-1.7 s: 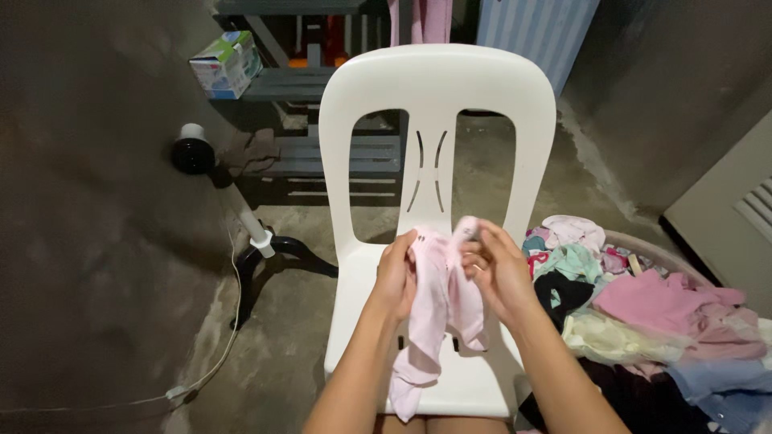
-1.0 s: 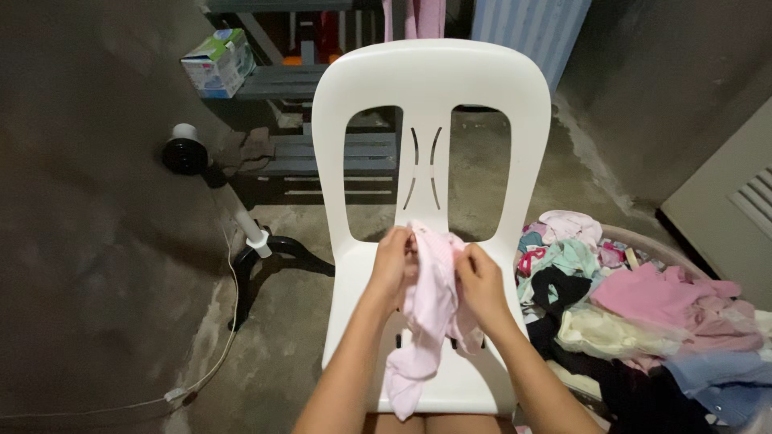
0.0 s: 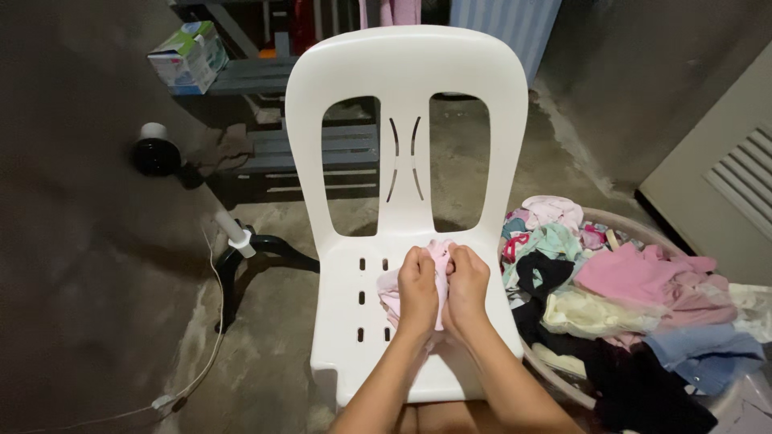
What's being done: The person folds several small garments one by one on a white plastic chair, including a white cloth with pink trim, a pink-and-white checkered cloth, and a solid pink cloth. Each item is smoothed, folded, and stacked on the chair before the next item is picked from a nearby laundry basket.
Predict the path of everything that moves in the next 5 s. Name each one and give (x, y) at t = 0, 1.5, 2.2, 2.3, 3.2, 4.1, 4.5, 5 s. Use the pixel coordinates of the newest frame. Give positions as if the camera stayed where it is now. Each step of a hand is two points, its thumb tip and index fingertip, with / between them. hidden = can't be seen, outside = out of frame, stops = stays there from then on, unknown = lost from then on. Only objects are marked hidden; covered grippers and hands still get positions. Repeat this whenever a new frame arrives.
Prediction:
light pink baby garment: (428, 292) (440, 295) (431, 284) (429, 284) (423, 282) (458, 280) (448, 285) (436, 293)
left hand: (426, 254)/(431, 269) (444, 247)/(438, 256) (390, 236)/(411, 236) (387, 235)/(407, 235) (423, 253)/(436, 273) (411, 251)/(394, 249) (434, 240)/(424, 229) (397, 250)/(419, 249)
right hand: (453, 249)/(452, 266) (449, 236)/(451, 260) (476, 226)/(476, 256) (459, 238)/(459, 266) (440, 250)/(428, 264) (469, 210)/(464, 223) (456, 237)/(456, 224) (446, 249)/(436, 250)

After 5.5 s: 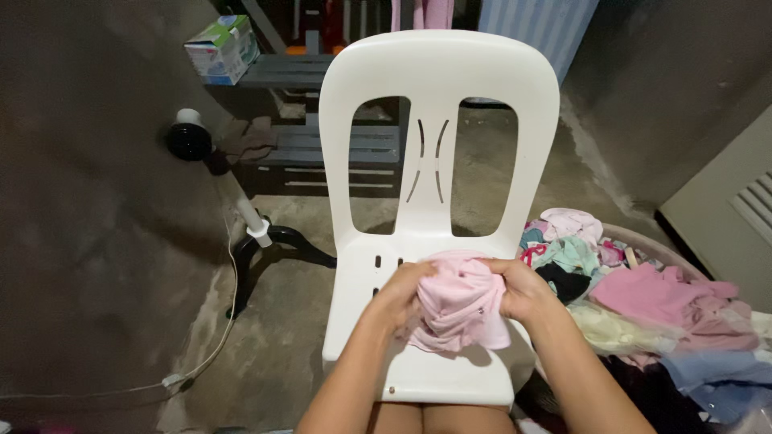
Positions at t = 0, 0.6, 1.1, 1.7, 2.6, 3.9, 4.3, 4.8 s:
light pink baby garment: (458, 301) (457, 303) (452, 297) (453, 303) (448, 299) (422, 301) (436, 287) (454, 290)
left hand: (434, 269)/(444, 265) (440, 279)/(431, 274) (439, 268)/(430, 256) (430, 268)/(454, 262) (413, 243)/(460, 250) (415, 230)/(425, 234) (434, 233)/(446, 230) (452, 249)/(446, 235)
right hand: (479, 262)/(461, 255) (471, 266)/(460, 260) (465, 262)/(463, 253) (459, 262)/(453, 254) (443, 264)/(437, 260) (479, 262)/(473, 267) (460, 262)/(462, 248) (473, 240)/(469, 230)

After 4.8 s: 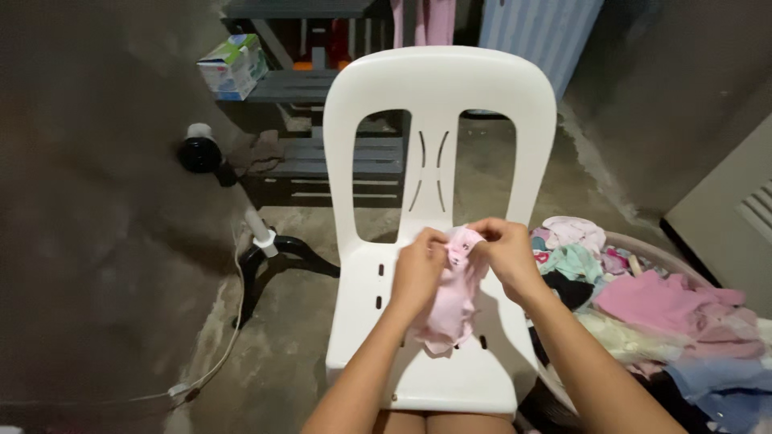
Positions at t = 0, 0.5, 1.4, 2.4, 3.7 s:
light pink baby garment: (452, 292) (451, 293) (453, 297) (460, 299) (431, 299)
left hand: (449, 251)/(444, 238) (440, 252)/(445, 247) (446, 276)/(433, 266) (438, 250)/(462, 250) (428, 246)/(453, 254)
right hand: (470, 243)/(466, 234) (471, 268)/(474, 255) (471, 263)/(460, 254) (470, 246)/(458, 245) (477, 262)/(476, 249)

